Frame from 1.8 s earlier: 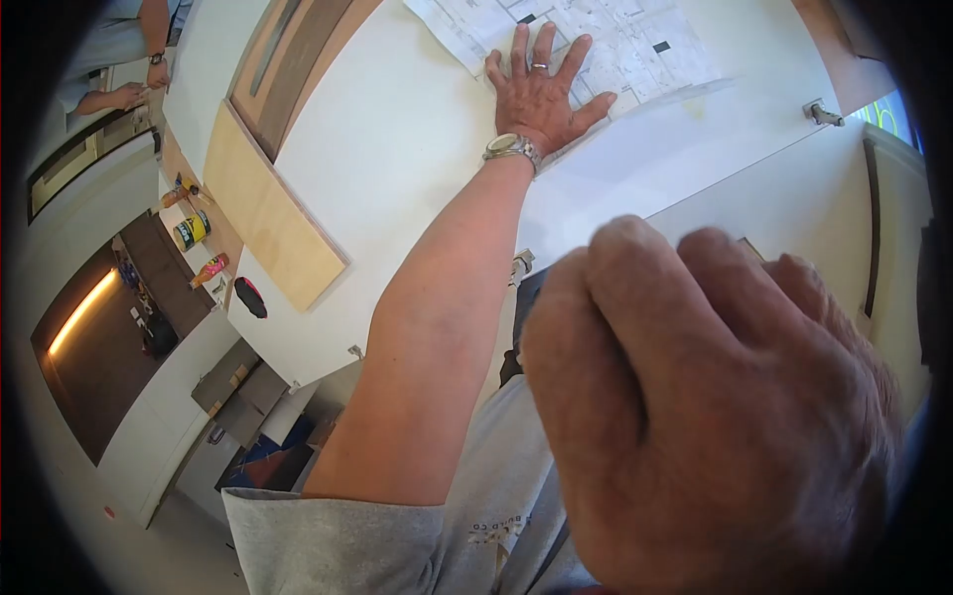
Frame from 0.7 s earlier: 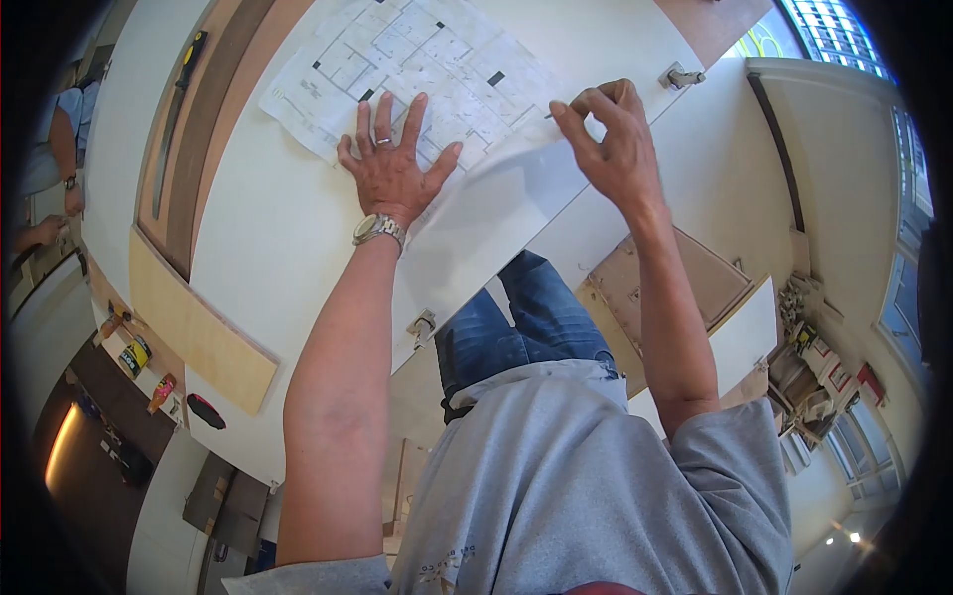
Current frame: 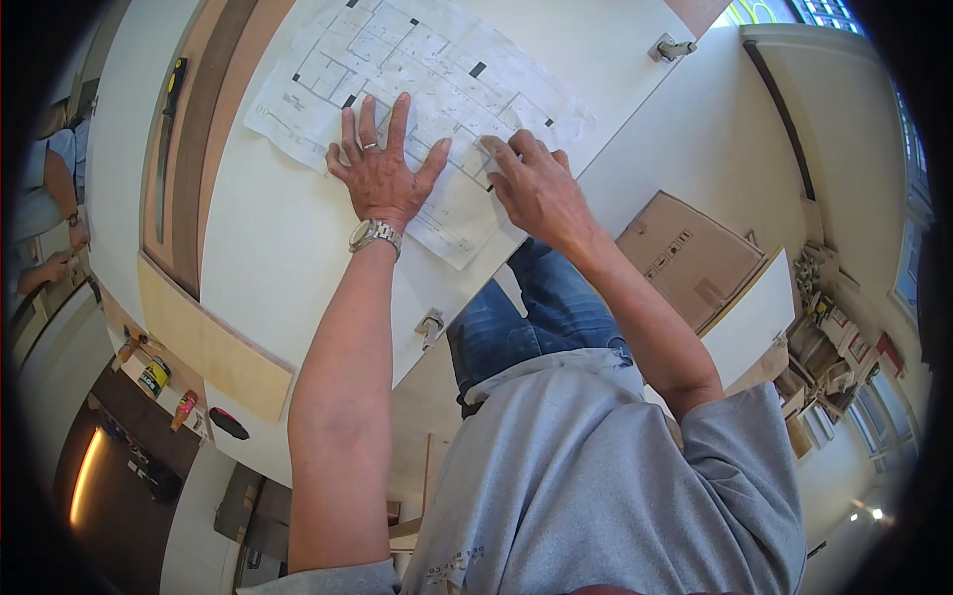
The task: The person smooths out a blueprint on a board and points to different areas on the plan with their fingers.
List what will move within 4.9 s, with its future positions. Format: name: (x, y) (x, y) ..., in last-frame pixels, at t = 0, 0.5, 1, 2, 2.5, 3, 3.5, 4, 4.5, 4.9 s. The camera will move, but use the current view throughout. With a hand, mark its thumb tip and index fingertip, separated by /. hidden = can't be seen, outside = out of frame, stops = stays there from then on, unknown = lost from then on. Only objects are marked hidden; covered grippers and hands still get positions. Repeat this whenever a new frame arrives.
right hand: (497, 177)/(489, 141) (483, 183)/(480, 135) (482, 185)/(482, 130) (466, 170)/(456, 115) (444, 153)/(440, 101) (431, 147)/(429, 90) (427, 146)/(429, 94) (474, 166)/(483, 112) (504, 160)/(517, 111) (509, 149)/(521, 100)

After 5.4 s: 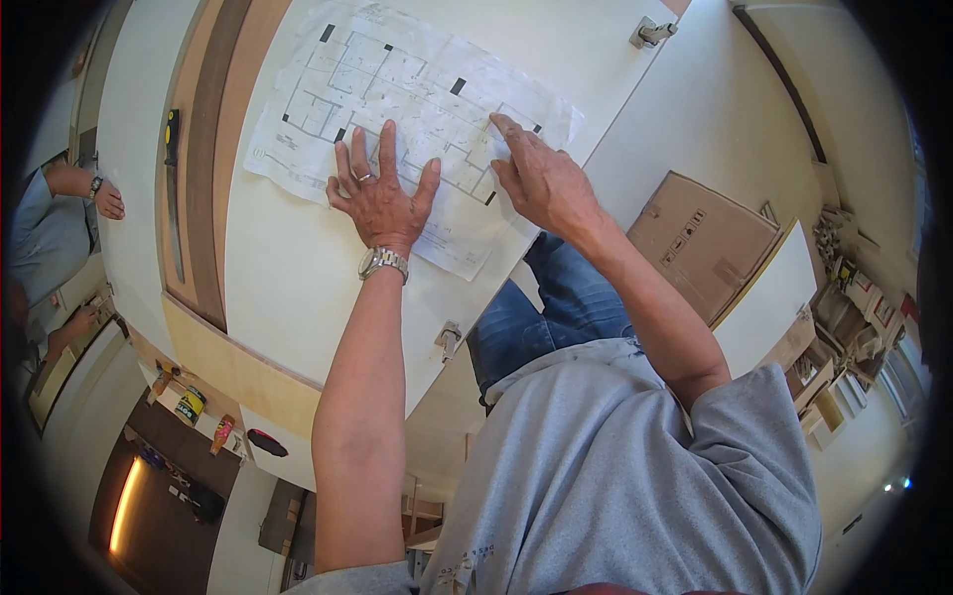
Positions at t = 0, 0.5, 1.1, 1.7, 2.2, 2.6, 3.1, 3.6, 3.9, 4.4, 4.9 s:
right hand: (501, 164)/(502, 115) (494, 166)/(491, 122) (473, 160)/(470, 114) (450, 143)/(448, 99) (436, 143)/(434, 99) (427, 129)/(427, 93) (427, 124)/(423, 85) (440, 122)/(432, 79) (496, 95)/(498, 55) (502, 95)/(501, 68) (504, 97)/(504, 69)

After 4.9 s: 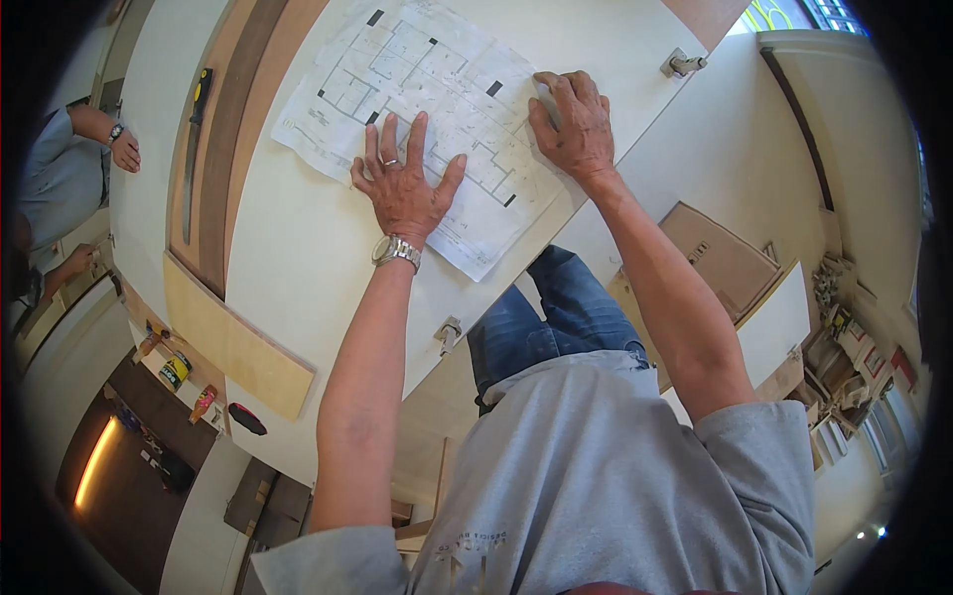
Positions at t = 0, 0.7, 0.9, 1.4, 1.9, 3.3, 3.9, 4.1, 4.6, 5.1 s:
white paper blueprint: (433, 120) (422, 115) (432, 126) (417, 124) (416, 132) (433, 122) stops
left hand: (461, 163)/(424, 116) (658, 381)/(716, 292) (667, 381)/(721, 313) (687, 392)/(726, 346) (697, 398)/(722, 365) (476, 191)/(465, 144) (485, 190)/(477, 141) (484, 190)/(478, 140) stops

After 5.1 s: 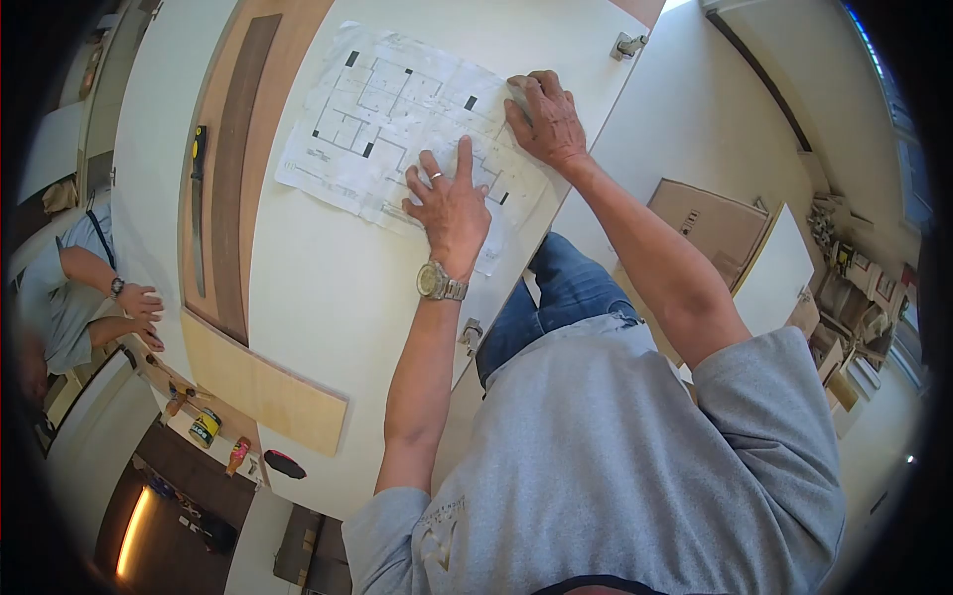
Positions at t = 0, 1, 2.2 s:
left hand: (479, 192)/(465, 144) (478, 186)/(461, 134) (506, 199)/(464, 139)

